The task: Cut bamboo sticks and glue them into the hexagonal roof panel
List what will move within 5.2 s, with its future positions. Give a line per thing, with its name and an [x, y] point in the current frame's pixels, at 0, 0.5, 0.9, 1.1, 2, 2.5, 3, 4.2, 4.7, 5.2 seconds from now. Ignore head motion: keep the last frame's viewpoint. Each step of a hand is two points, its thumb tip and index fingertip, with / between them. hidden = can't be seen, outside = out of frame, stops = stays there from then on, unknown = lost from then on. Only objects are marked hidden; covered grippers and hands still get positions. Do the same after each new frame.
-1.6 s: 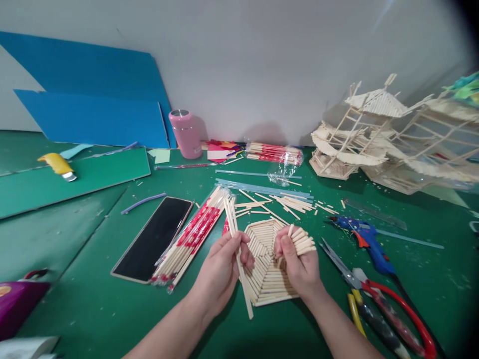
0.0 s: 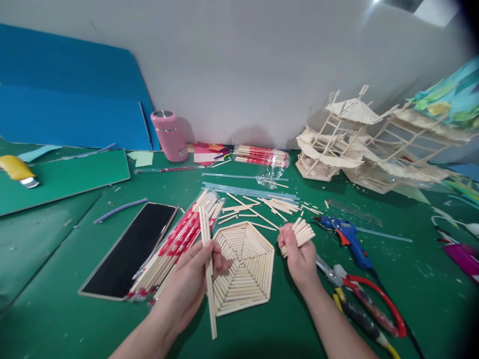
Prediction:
bundle of short bamboo sticks: [297, 237] [297, 239] [302, 241] [299, 251] [299, 250] [310, 250] [310, 248] [219, 240] [203, 231] [252, 258]
few long bamboo sticks: [209, 269] [209, 270] [211, 273] [221, 276] [246, 240] [230, 255] [232, 257] [231, 261] stops
left hand: [218, 242]/[221, 254] [218, 242]/[222, 253] [220, 243]/[224, 253] [231, 244]/[235, 255] [251, 246]/[250, 258] [242, 251]/[245, 254] [249, 265]/[244, 247] [228, 216]/[229, 228] [208, 207]/[210, 212] [270, 234]/[276, 246]
right hand: [287, 229]/[281, 236] [286, 231]/[281, 239] [296, 227]/[288, 241] [295, 229]/[294, 242] [295, 228]/[295, 240] [305, 229]/[305, 239] [304, 226]/[304, 239] [277, 251]/[270, 239] [272, 239]/[270, 246] [277, 232]/[284, 245]

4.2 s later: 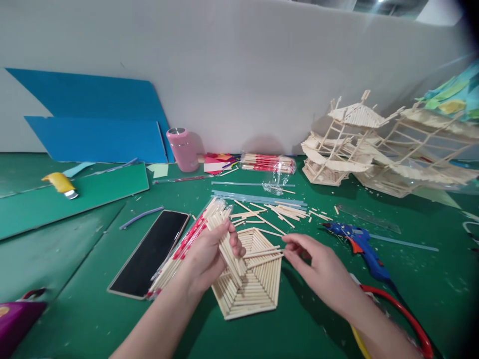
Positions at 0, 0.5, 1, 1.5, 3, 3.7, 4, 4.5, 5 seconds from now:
bundle of short bamboo sticks: [227, 244] [212, 236] [256, 262] [268, 267] [314, 257] [308, 261] [309, 256] hidden hidden
single short bamboo stick: hidden hidden [264, 269] [292, 267] hidden hidden hidden hidden hidden
left hand: [234, 222]/[235, 233] [217, 213]/[218, 218] [274, 239]/[279, 251] [281, 240]/[288, 244] [331, 264]/[329, 276] [321, 266]/[330, 266] [325, 264]/[327, 273] [325, 266]/[331, 264] unknown
right hand: [283, 257]/[276, 245] [279, 245]/[277, 252] [281, 238]/[287, 250] [275, 230]/[277, 239] [339, 241]/[311, 226] [306, 244]/[288, 235] [324, 229]/[301, 225] [296, 234]/[282, 226] [286, 238]/[272, 232]

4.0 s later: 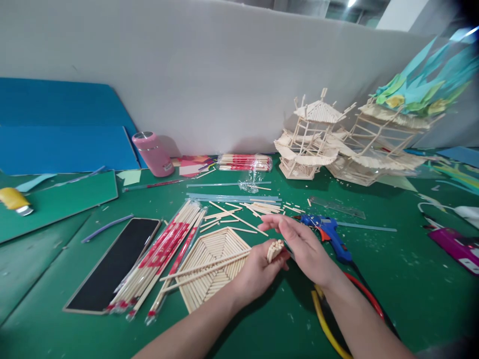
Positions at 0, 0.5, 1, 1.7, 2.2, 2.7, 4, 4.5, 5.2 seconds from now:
bundle of short bamboo sticks: [275, 250] hidden hidden [278, 253] [279, 252] [283, 296] [251, 253] [253, 265] [254, 263]
right hand: [280, 224]/[262, 222] [252, 231]/[242, 224] [245, 235]/[235, 231] [275, 261]/[267, 244] [273, 261]/[270, 255] [274, 261]/[274, 261] [295, 298]/[298, 264] [255, 317]/[282, 236] [250, 320]/[276, 241]

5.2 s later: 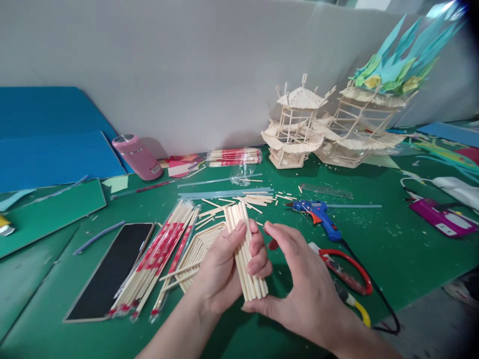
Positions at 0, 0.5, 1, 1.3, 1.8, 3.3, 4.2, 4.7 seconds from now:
bundle of short bamboo sticks: [245, 251] [244, 254] [244, 253] [244, 254] [258, 246] [274, 238] [265, 235] [267, 239]
left hand: [245, 224]/[257, 229] [245, 225]/[258, 237] [248, 228]/[259, 237] [245, 230]/[259, 238] [275, 250]/[277, 269] [281, 248]/[290, 247] [281, 245]/[277, 249] [281, 248]/[282, 252]
right hand: [247, 303]/[265, 228] [247, 306]/[261, 226] [250, 302]/[263, 226] [254, 293]/[264, 223] [262, 256]/[248, 227] [260, 248]/[260, 229] [257, 240]/[262, 240] [261, 253]/[259, 234]

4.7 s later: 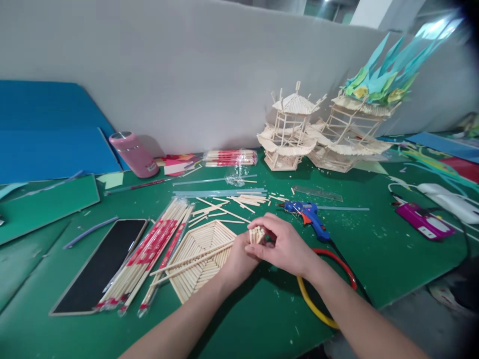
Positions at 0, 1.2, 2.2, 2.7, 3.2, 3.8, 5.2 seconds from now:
bundle of short bamboo sticks: [257, 236] [255, 233] hidden hidden hidden [260, 236] [242, 267]
left hand: [270, 246]/[271, 250] [269, 241]/[264, 252] [257, 222]/[258, 215] [267, 243]/[264, 229] [268, 248]/[270, 238] [267, 239]/[270, 249] [248, 243]/[256, 252]
right hand: [249, 249]/[248, 231] [255, 229]/[250, 228] [231, 235]/[231, 241] [231, 234]/[234, 243] [229, 237]/[229, 243] [278, 207]/[264, 210] unknown

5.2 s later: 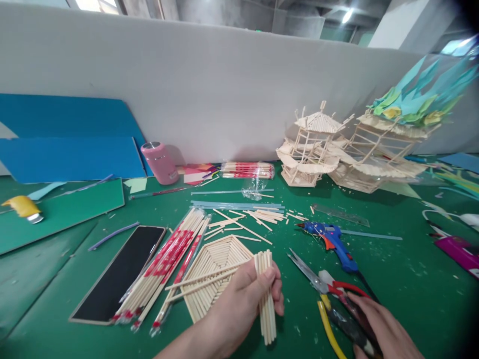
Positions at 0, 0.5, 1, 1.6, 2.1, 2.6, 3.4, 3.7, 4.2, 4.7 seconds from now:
bundle of short bamboo sticks: [266, 296] [255, 273] [240, 273] [240, 283] [242, 284] [242, 285] [248, 294] [250, 295] [252, 303] [243, 308]
shears with red, black and yellow handles: hidden hidden [307, 292] [306, 300] [305, 300] [305, 304] [307, 312] [305, 313] [305, 315] [306, 308]
left hand: [273, 269]/[281, 280] [262, 278]/[263, 302] [243, 282]/[248, 289] [243, 291]/[248, 299] [244, 292]/[251, 299] [245, 293]/[253, 301] [250, 297]/[255, 309] [250, 299]/[253, 311] [255, 304]/[265, 309] unknown

